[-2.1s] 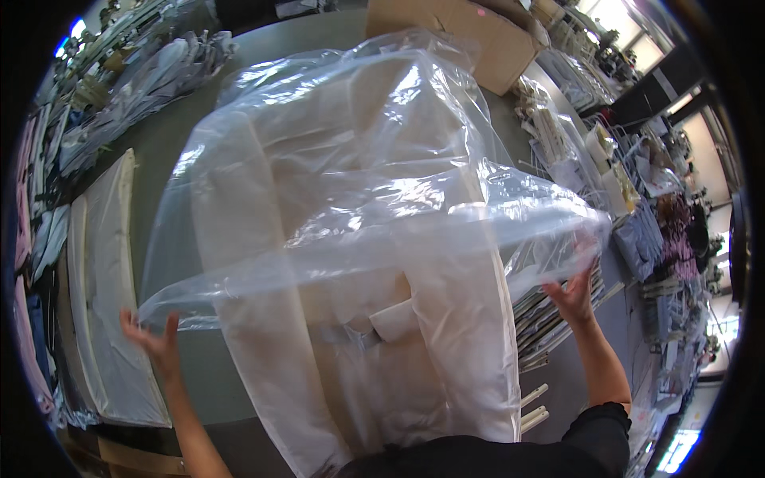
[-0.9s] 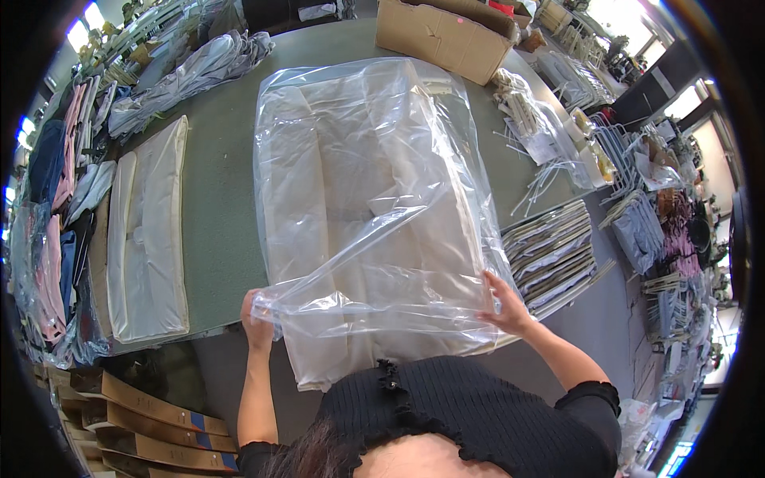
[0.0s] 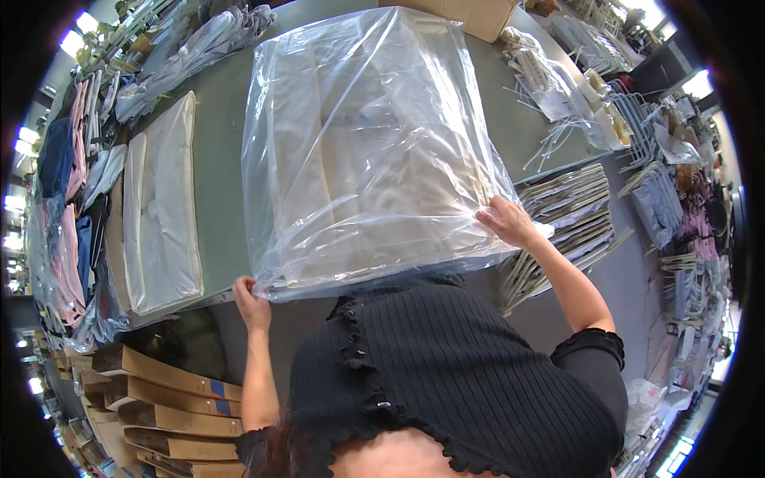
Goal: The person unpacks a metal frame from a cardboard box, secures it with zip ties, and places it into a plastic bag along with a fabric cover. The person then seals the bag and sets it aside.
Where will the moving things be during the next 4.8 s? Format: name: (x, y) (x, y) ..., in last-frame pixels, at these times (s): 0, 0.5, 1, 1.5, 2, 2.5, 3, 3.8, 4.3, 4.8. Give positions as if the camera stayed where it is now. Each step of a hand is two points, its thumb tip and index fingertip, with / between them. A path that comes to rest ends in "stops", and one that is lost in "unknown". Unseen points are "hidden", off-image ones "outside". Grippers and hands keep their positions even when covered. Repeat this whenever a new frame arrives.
large clear plastic bag: (373, 155) (373, 166) (372, 181) (348, 176) (379, 186) (386, 172) (386, 169) (380, 152) (377, 152) (460, 103)
folded metal frame with cream fabric cover: (368, 149) (368, 149) (365, 166) (357, 154) (357, 165) (358, 162) (355, 167) (359, 148) (327, 152) (342, 131)
left hand: (256, 286)/(252, 281) (263, 297)/(258, 305) (344, 260)/(362, 250) (315, 259)/(332, 243) (337, 252)/(353, 240) (265, 278)/(251, 274) (256, 267)/(252, 260) (268, 277)/(258, 265) (247, 357)/(250, 362) (314, 416)/(304, 417)
right hand: (478, 212)/(494, 213) (506, 236)/(517, 236) (523, 213)/(517, 215) (505, 238)/(506, 236) (551, 258)/(545, 259) (547, 250)/(540, 257) (422, 261)/(419, 246) (470, 228)/(460, 231) (550, 211)/(543, 215) (521, 84)/(534, 87)

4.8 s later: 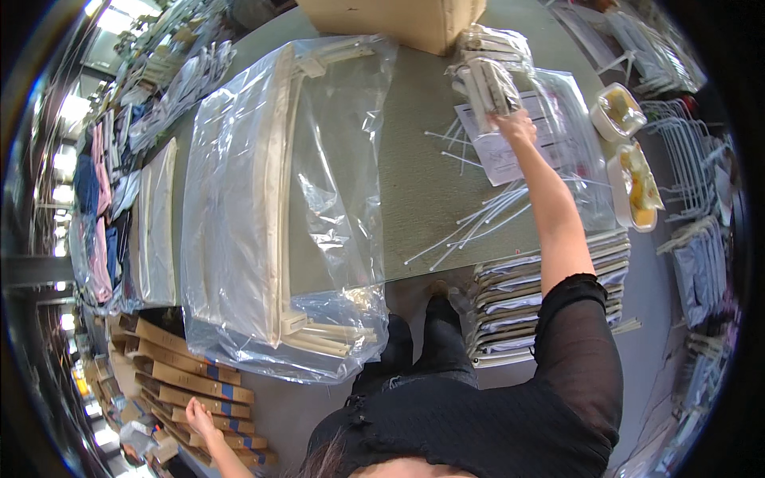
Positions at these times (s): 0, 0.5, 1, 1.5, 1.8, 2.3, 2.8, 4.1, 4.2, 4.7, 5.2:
large clear plastic bag: (285, 209) (285, 209) (285, 209) (266, 227) (255, 254) (275, 229) (285, 194) (259, 237) (254, 250) (260, 233) (264, 217)
small clear packet of cream tubes: (490, 91) (475, 126) (460, 164) (460, 164) (460, 164) (460, 164) (460, 164) (281, 413) (297, 409) (335, 201) (339, 165)
white tub of yellow parts: (635, 186) (635, 186) (637, 190) (323, 370) (342, 313) (306, 209) (303, 126) (309, 109) stops
left hand: (194, 399)/(192, 397) (286, 320)/(287, 313) (331, 381)/(326, 337) (294, 281)/(289, 278) (320, 329)/(314, 322) (336, 327)/(346, 316) (308, 198)/(317, 186) (267, 422)/(274, 391) (283, 417)/(292, 382) (329, 219)/(307, 198) (356, 192)/(341, 181)
right hand: (490, 115)/(520, 116) (488, 129)/(480, 130) (648, 220)/(640, 224) (386, 349)/(385, 350) (360, 335)/(358, 331) (365, 384)/(365, 360) (374, 290)/(364, 275) (352, 322)/(352, 304) (339, 308)/(350, 308) (326, 343)/(342, 339) (327, 369)/(331, 348)

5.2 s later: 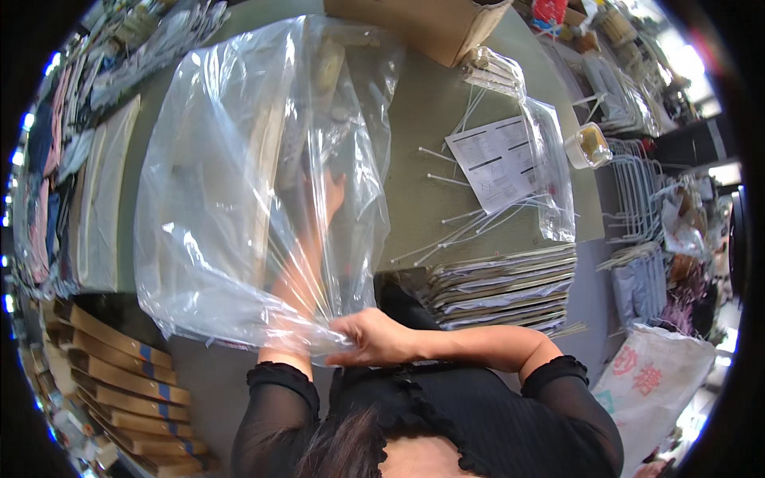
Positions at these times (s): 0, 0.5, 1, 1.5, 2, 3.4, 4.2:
large clear plastic bag: (265, 185) (243, 259) (195, 309) (214, 284) (223, 262) (236, 234) (232, 237)
folded metal frame with cream fabric cover: (227, 179) (227, 179) (227, 179) (227, 179) (227, 179) (232, 193) (215, 213)
white tub of yellow parts: (325, 69) (325, 69) (325, 69) (325, 69) (325, 69) (325, 69) (316, 117)
left hand: (345, 180)/(329, 166) (349, 375)/(355, 379) (265, 293)/(276, 291) (225, 341)/(237, 309) (248, 311)/(249, 308) (238, 312)/(243, 311) (200, 332)/(206, 323)
right hand: (333, 363)/(333, 340) (381, 368)/(366, 351) (249, 329)/(214, 289) (280, 343)/(279, 338) (289, 339)/(284, 334) (283, 344)/(278, 335) (337, 335)/(323, 325)

